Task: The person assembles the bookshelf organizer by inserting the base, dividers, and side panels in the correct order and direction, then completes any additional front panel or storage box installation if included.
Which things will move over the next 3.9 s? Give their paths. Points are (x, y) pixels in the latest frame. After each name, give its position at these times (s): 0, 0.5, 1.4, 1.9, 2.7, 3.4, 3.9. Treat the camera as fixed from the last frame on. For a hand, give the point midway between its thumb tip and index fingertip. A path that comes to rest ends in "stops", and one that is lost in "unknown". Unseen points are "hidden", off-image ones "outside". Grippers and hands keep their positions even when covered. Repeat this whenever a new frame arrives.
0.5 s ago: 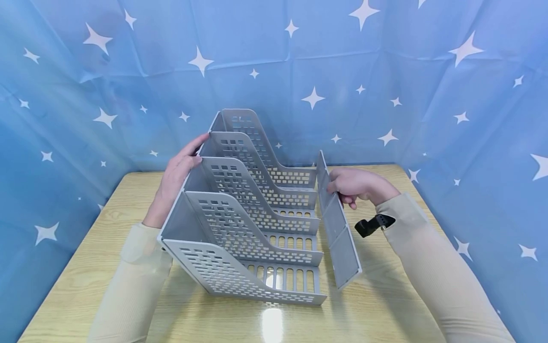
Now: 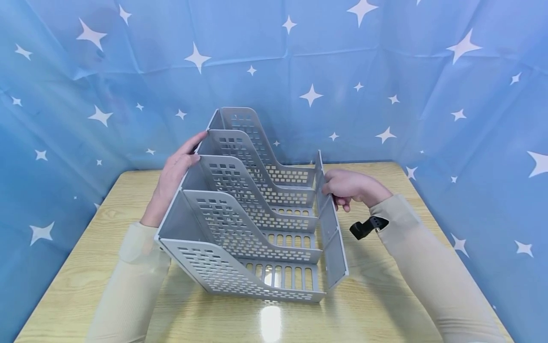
narrow gray front panel: (328, 214) (325, 216) (323, 218) (321, 224) (318, 228) (317, 227) (314, 236)
left hand: (207, 143) (208, 142) (209, 140) (207, 140) (207, 142) (194, 167) (170, 187)
right hand: (332, 193) (331, 200) (324, 196) (321, 203) (322, 203) (323, 175) (329, 188)

